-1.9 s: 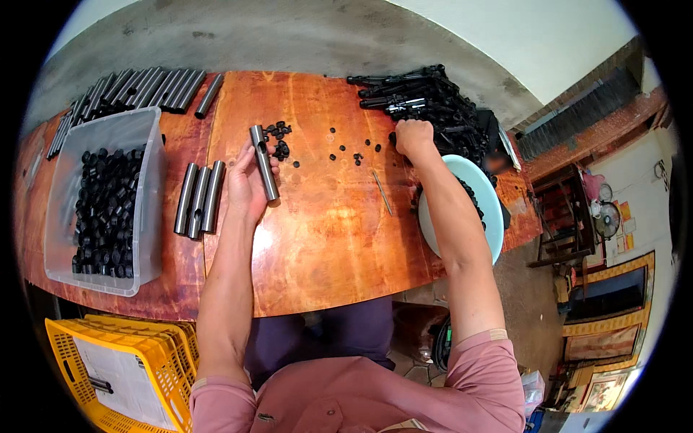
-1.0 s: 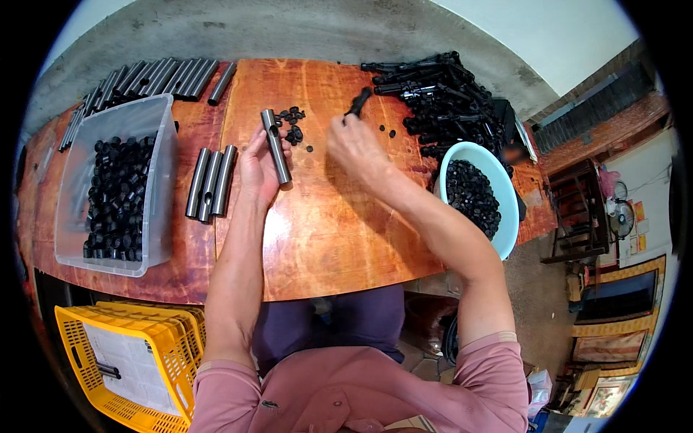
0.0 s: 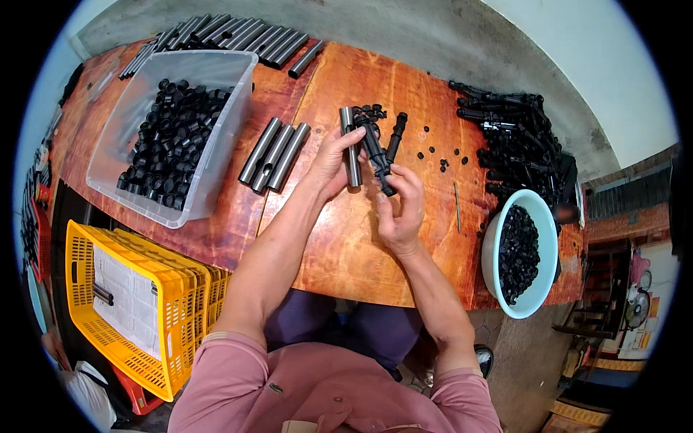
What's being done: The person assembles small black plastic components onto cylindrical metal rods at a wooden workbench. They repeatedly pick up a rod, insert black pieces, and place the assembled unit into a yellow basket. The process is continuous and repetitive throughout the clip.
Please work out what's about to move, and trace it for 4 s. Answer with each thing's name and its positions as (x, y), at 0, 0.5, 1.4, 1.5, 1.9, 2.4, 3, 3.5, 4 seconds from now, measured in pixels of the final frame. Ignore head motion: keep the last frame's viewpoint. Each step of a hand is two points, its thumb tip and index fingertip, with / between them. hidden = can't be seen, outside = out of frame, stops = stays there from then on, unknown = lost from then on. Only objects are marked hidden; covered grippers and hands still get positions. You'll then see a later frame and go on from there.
metal tube with side hole: (351, 148) (358, 163) (364, 166) (364, 166) (329, 132) (316, 122) (317, 120) (331, 127) (337, 128)
long black plastic insert: (377, 158) (403, 171) (384, 155) (384, 155) (370, 172) (359, 181) stops
left hand: (363, 128)/(366, 125) (362, 124)/(371, 148) (390, 158)/(381, 148) (385, 149)/(380, 148) (312, 110)/(333, 105) (296, 106)/(315, 99) (297, 104)/(317, 95) (314, 108)/(334, 101) (323, 112)/(342, 110)
right hand: (383, 192)/(390, 176) (442, 170)/(437, 159) (378, 183)/(382, 176) (381, 180)/(380, 177) (377, 196)/(380, 192) (368, 202)/(372, 195) (362, 200)/(366, 196) stops

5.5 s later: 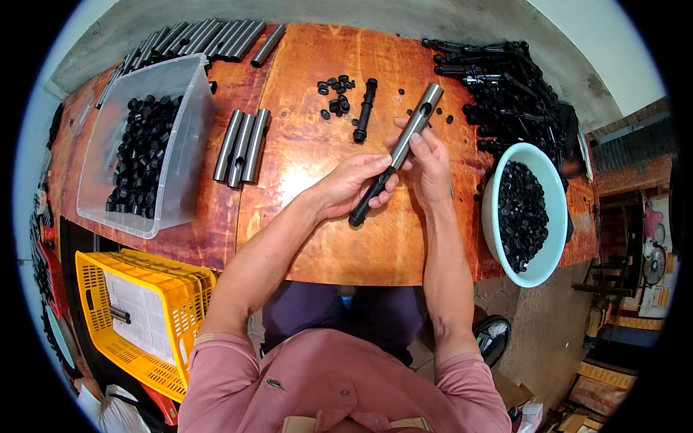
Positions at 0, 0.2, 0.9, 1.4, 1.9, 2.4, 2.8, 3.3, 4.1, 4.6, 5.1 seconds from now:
metal tube with side hole: (416, 126) (420, 127) (418, 128) (418, 128) (418, 127) (415, 127) (406, 122) (312, 103) (311, 135) (317, 137) (332, 142)
long black plastic insert: (382, 181) (382, 182) (380, 179) (379, 179) (379, 178) (378, 179) (378, 179) (344, 158) (336, 177) (340, 183) (359, 184)
left hand: (387, 153)/(402, 165) (395, 165)/(399, 164) (389, 162)/(398, 168) (389, 163)/(392, 173) (391, 162)/(396, 167) (388, 162)/(394, 169) (383, 146)/(398, 162) (288, 95)/(326, 91) (277, 106)/(304, 110) (280, 106)/(307, 111) (308, 109)/(326, 121)
right hand: (417, 131)/(402, 121) (418, 130)/(405, 125) (417, 130)/(406, 132) (417, 130)/(405, 132) (418, 130)/(403, 128) (416, 131)/(401, 128) (402, 136)/(388, 127) (343, 177)/(340, 160) (353, 206)/(371, 146) (367, 200)/(382, 143) (377, 173)/(386, 134)

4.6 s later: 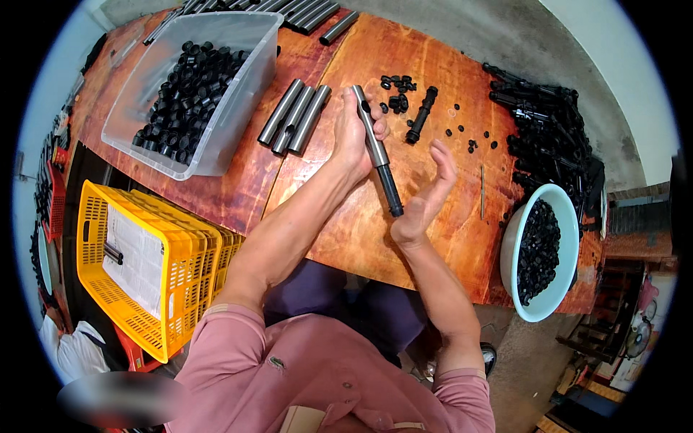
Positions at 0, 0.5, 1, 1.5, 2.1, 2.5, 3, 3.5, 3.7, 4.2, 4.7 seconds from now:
metal tube with side hole: (370, 127) (382, 135) (381, 133) (367, 122) (367, 125) (368, 125) (380, 139) (389, 146) (390, 149) (398, 159) (400, 159)
long black plastic insert: (386, 175) (398, 182) (401, 178) (392, 165) (389, 165) (389, 165) (395, 186) (401, 191) (400, 193) (406, 201) hidden
left hand: (342, 87)/(367, 99) (367, 98)/(381, 114) (373, 96)/(378, 106) (355, 89)/(360, 96) (357, 93)/(361, 102) (356, 93)/(362, 104) (356, 94)/(376, 111) (367, 102)/(384, 117) (371, 103)/(385, 118) (384, 113)/(395, 130) (383, 113)/(398, 128)
right hand: (415, 197)/(436, 148) (428, 175)/(440, 141) (441, 157)/(425, 139) (386, 168)/(393, 158) (384, 168)/(396, 175) (384, 168)/(395, 174) (429, 158)/(414, 144) (438, 161)/(422, 145) (438, 160)/(422, 145) (441, 157)/(424, 145) (443, 160)/(433, 143)

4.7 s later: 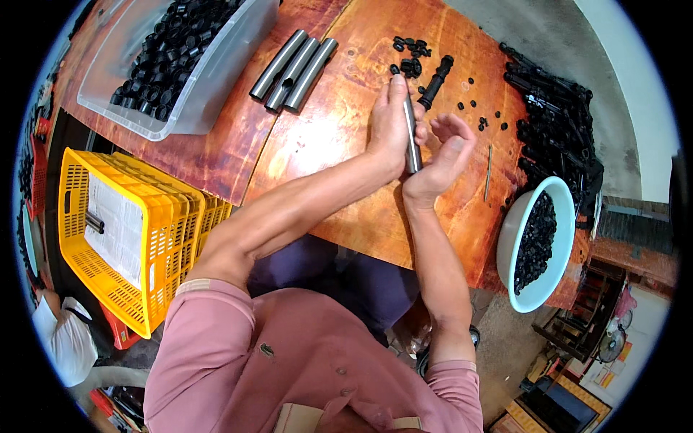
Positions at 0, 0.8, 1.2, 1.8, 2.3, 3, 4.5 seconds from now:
metal tube with side hole: (409, 127) (392, 101) (402, 101) (408, 108) (441, 109) (422, 96) (391, 107)
left hand: (395, 74)/(409, 93) (380, 55)/(410, 58) (390, 55)/(422, 62) (402, 66)/(430, 72) (422, 64)/(430, 52) (246, 20)/(251, 4) (376, 36)/(380, 19)
right hand: (459, 134)/(447, 115) (388, 137)/(395, 120) (385, 138)/(408, 121) (387, 136)/(407, 124) (422, 120)/(425, 117) (410, 114)/(411, 109) (386, 129)/(395, 115)

